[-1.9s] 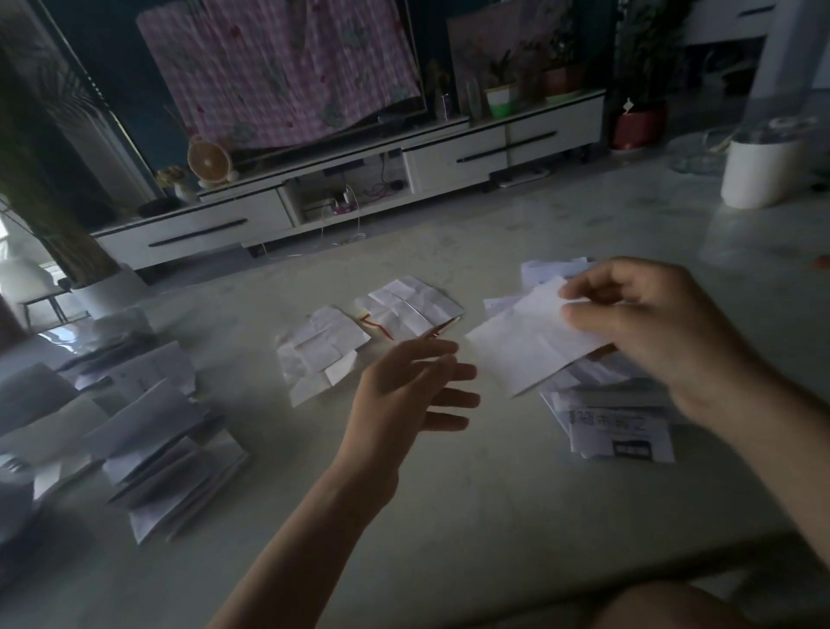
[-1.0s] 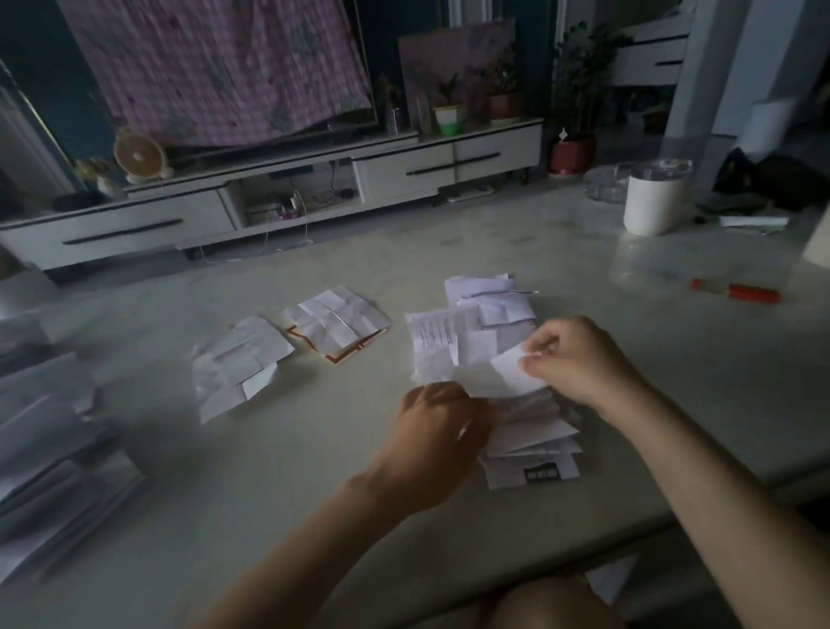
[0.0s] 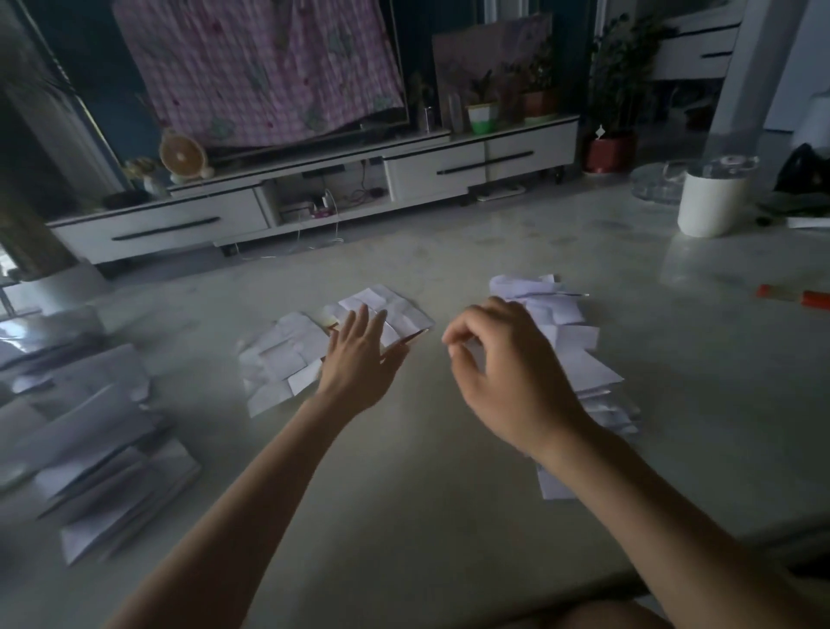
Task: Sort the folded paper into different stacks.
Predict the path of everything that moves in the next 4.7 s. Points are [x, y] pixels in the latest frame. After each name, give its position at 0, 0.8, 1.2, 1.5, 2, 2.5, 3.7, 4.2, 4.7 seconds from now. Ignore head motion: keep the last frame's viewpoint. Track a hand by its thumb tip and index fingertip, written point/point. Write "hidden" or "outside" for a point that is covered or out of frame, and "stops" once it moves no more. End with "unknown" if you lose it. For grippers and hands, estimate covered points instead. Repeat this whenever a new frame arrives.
white printed leaflet: [386, 313] [332, 266] [353, 321] [360, 307] [383, 322] [380, 336] [629, 303] [620, 286] [620, 286]
red-bordered paper card: [409, 337] [409, 337] [409, 337] [409, 337] [409, 337] [409, 337] [409, 337] [388, 328] [365, 296]
left hand: [404, 339]/[378, 303] [305, 306]/[318, 296] [332, 318]/[350, 309] [346, 311]/[356, 304] [369, 325]/[380, 320] [342, 306]/[376, 319] [400, 352]/[401, 336] [409, 347]/[377, 332] [364, 318]/[362, 331]
right hand: [458, 342]/[449, 345] [316, 295]/[363, 262] [348, 303]/[379, 294] [346, 276]/[353, 310] [392, 303]/[386, 285] [416, 310]/[383, 322] [651, 300]/[657, 318] [591, 209]/[582, 213] [430, 291]/[416, 290]

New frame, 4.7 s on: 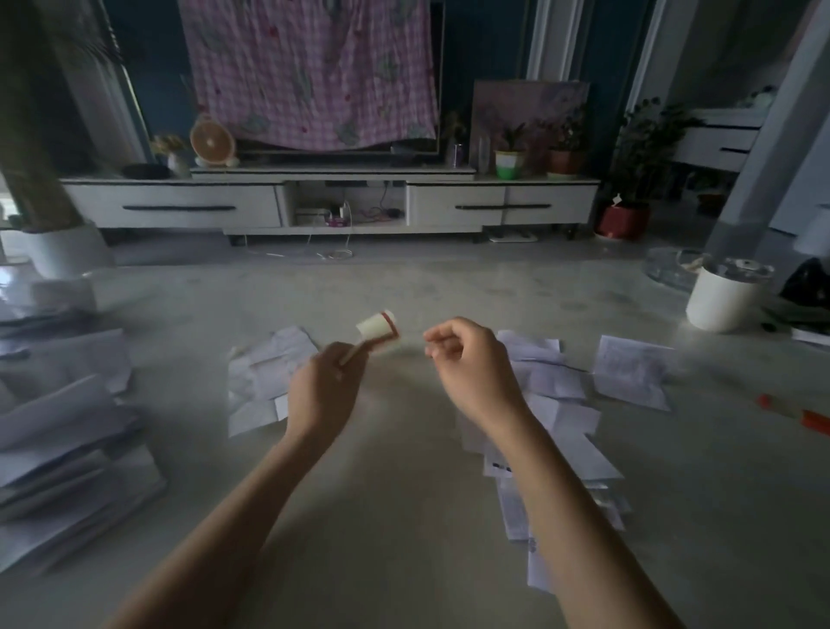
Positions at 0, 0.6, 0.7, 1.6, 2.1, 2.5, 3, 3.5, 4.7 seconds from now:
red-bordered paper card: [372, 333] [395, 360] [400, 358] [377, 381] [356, 378] [386, 422] [388, 398] [416, 384] [440, 368]
left hand: [366, 354]/[361, 366] [373, 341]/[414, 342] [363, 334]/[414, 355] [361, 351]/[358, 356] [328, 324]/[344, 333] [390, 359]/[394, 346] [322, 317]/[334, 311] [388, 390]/[376, 308] [367, 343]/[396, 354]
right hand: [439, 342]/[425, 338] [403, 323]/[420, 339] [409, 334]/[435, 332] [364, 387]/[394, 279] [402, 353]/[403, 342] [360, 381]/[365, 371] [398, 375]/[398, 344] [448, 332]/[471, 308] [457, 339]/[456, 338]

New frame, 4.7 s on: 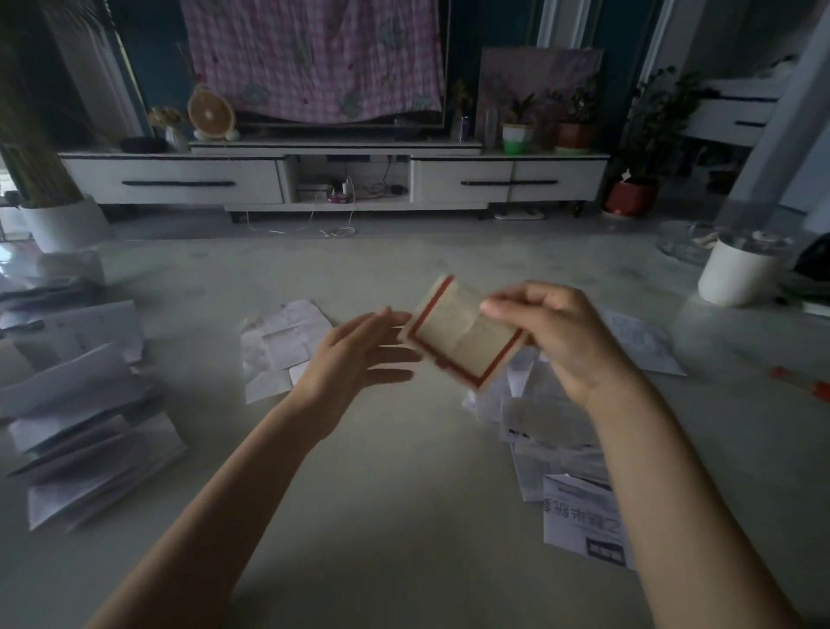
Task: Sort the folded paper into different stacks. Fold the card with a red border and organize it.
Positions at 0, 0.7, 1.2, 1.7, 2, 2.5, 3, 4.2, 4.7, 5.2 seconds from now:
red-bordered paper card: [464, 333] [666, 403] stops
red-bordered paper card with white back: [293, 336] [293, 336] [326, 338] [379, 303] [414, 293] [387, 326] [394, 347] [626, 287] [643, 382] [654, 380]
off-white printed leaflet: [262, 375] [262, 375] [262, 375] [262, 375] [262, 375] [262, 375] [262, 375] [262, 375] [262, 375] [304, 346]
left hand: [387, 311]/[416, 322] [338, 333]/[341, 317] [344, 370]/[328, 348] [331, 326]/[339, 319] [366, 334]/[375, 320] [332, 288]/[399, 296] [392, 338]/[402, 322] [392, 341]/[394, 325] [364, 342]/[377, 329] [352, 375]/[313, 345]
right hand: [478, 307]/[478, 306] [672, 281]/[662, 278] [398, 363]/[390, 363] [418, 327]/[442, 309] [418, 316]/[445, 302] [436, 337]/[410, 319] [423, 332]/[422, 326] [665, 288]/[661, 268] [678, 394]/[679, 381] [476, 300]/[463, 296]

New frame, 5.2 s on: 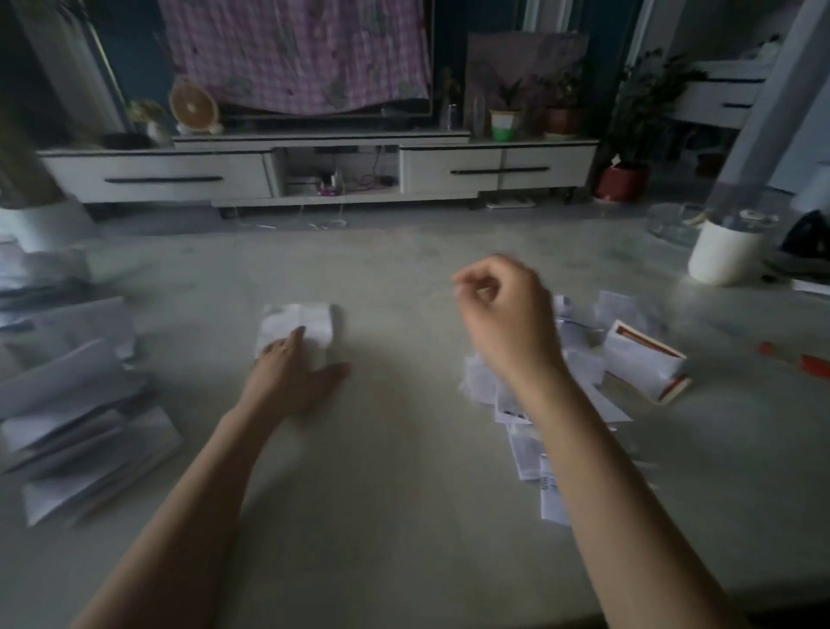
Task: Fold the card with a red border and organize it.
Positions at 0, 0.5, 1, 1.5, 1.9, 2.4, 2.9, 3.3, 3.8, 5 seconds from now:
red-bordered paper card with white back: [643, 358] [643, 358] [643, 358] [643, 358] [643, 358] [643, 358] [640, 352] [549, 204] [490, 223] [479, 206]
off-white printed leaflet: [296, 335] [379, 329] [406, 329] [412, 341] [408, 345] [429, 289] [542, 273] [503, 200] [457, 188] [460, 178]
left hand: [347, 364]/[306, 336] [370, 306]/[387, 310] [336, 271]/[352, 273] [390, 340]/[403, 328] [390, 310]/[408, 324] [434, 280]/[457, 277] [532, 280]/[548, 278] [491, 236]/[515, 232] [464, 196]/[495, 224] [482, 215]/[502, 201]
right hand: [467, 284]/[454, 280] [395, 318]/[435, 272] [422, 321]/[428, 307] [435, 338]/[435, 328] [460, 337]/[441, 334] [447, 296]/[459, 296] [634, 342]/[646, 344] [553, 211]/[551, 198] [488, 213]/[499, 244] [491, 213]/[493, 245]

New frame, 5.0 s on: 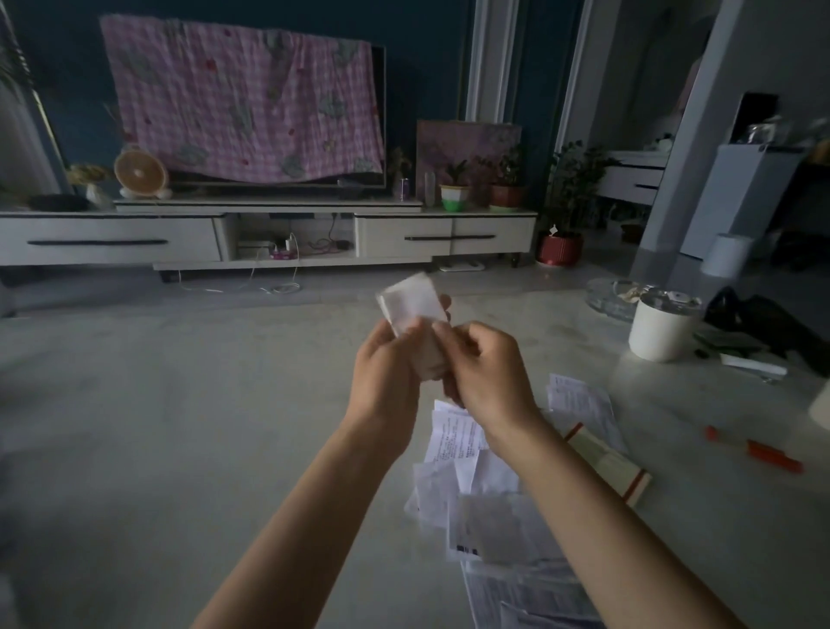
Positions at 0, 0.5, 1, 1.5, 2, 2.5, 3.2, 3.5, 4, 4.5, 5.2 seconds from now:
white printed leaflet: [582, 406] [582, 406] [582, 406] [582, 406] [582, 406] [582, 406] [582, 406] [580, 413] [566, 332] [424, 349] hidden
red-bordered paper card: [607, 464] [608, 472] [608, 477] [563, 367] [480, 395] [430, 383] [490, 413] [485, 410] [462, 378] [397, 338] [372, 373]
red-bordered paper card with white back: [416, 318] [412, 364] [498, 423] [469, 400] [440, 392] hidden hidden hidden hidden hidden hidden
off-white printed leaflet: [386, 307] [379, 347] [429, 390] [484, 437] hidden hidden hidden hidden hidden hidden hidden
left hand: [423, 317]/[443, 303] [406, 334]/[417, 327] [499, 416]/[522, 401] [470, 390]/[490, 390] [429, 366]/[477, 363] [457, 386]/[471, 373] [479, 399]/[494, 395] [478, 398]/[489, 395] [459, 367]/[476, 355] [409, 322]/[430, 321] [401, 360]/[403, 362]
right hand: [432, 316]/[436, 347] [450, 384]/[446, 367] [589, 478]/[614, 473] [571, 373]/[561, 364] [516, 396]/[492, 368] [448, 383]/[443, 350] [567, 440]/[612, 428] [565, 416]/[608, 395] [589, 323]/[589, 315] [451, 344]/[425, 341] [496, 340]/[491, 345]

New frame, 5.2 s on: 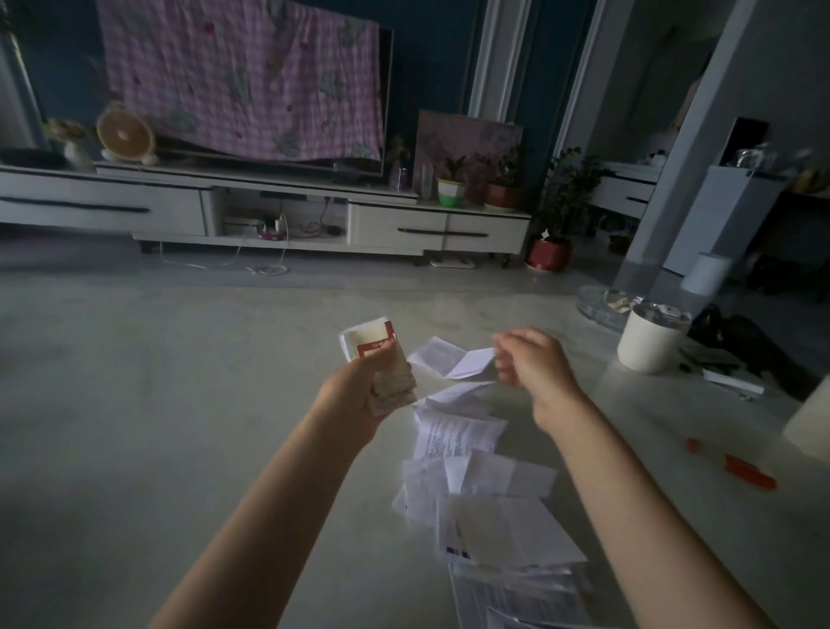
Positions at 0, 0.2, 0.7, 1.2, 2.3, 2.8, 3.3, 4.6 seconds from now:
plain white folded paper: [515, 533] [515, 533] [515, 533] [515, 533] [515, 533] [515, 533] [514, 559] [396, 463]
red-bordered paper card: [377, 362] [381, 368] [353, 343] [379, 322] [326, 428] [307, 473] [386, 477] [351, 466]
small white folded paper: [453, 359] [449, 358] [494, 289] [419, 319] [363, 410] [264, 450] [352, 439] [327, 415]
left hand: [398, 350]/[400, 352] [386, 366]/[396, 361] [361, 352]/[366, 338] [405, 336]/[423, 336] [338, 412]/[314, 419] [312, 465]/[309, 449] [394, 470]/[407, 460] [360, 457]/[344, 445]
right hand: [494, 336]/[490, 341] [475, 344]/[477, 359] [510, 309]/[523, 293] [404, 319]/[397, 341] [353, 432]/[357, 426] [394, 440]/[390, 411] [488, 559]/[474, 485] [368, 444]/[357, 460]

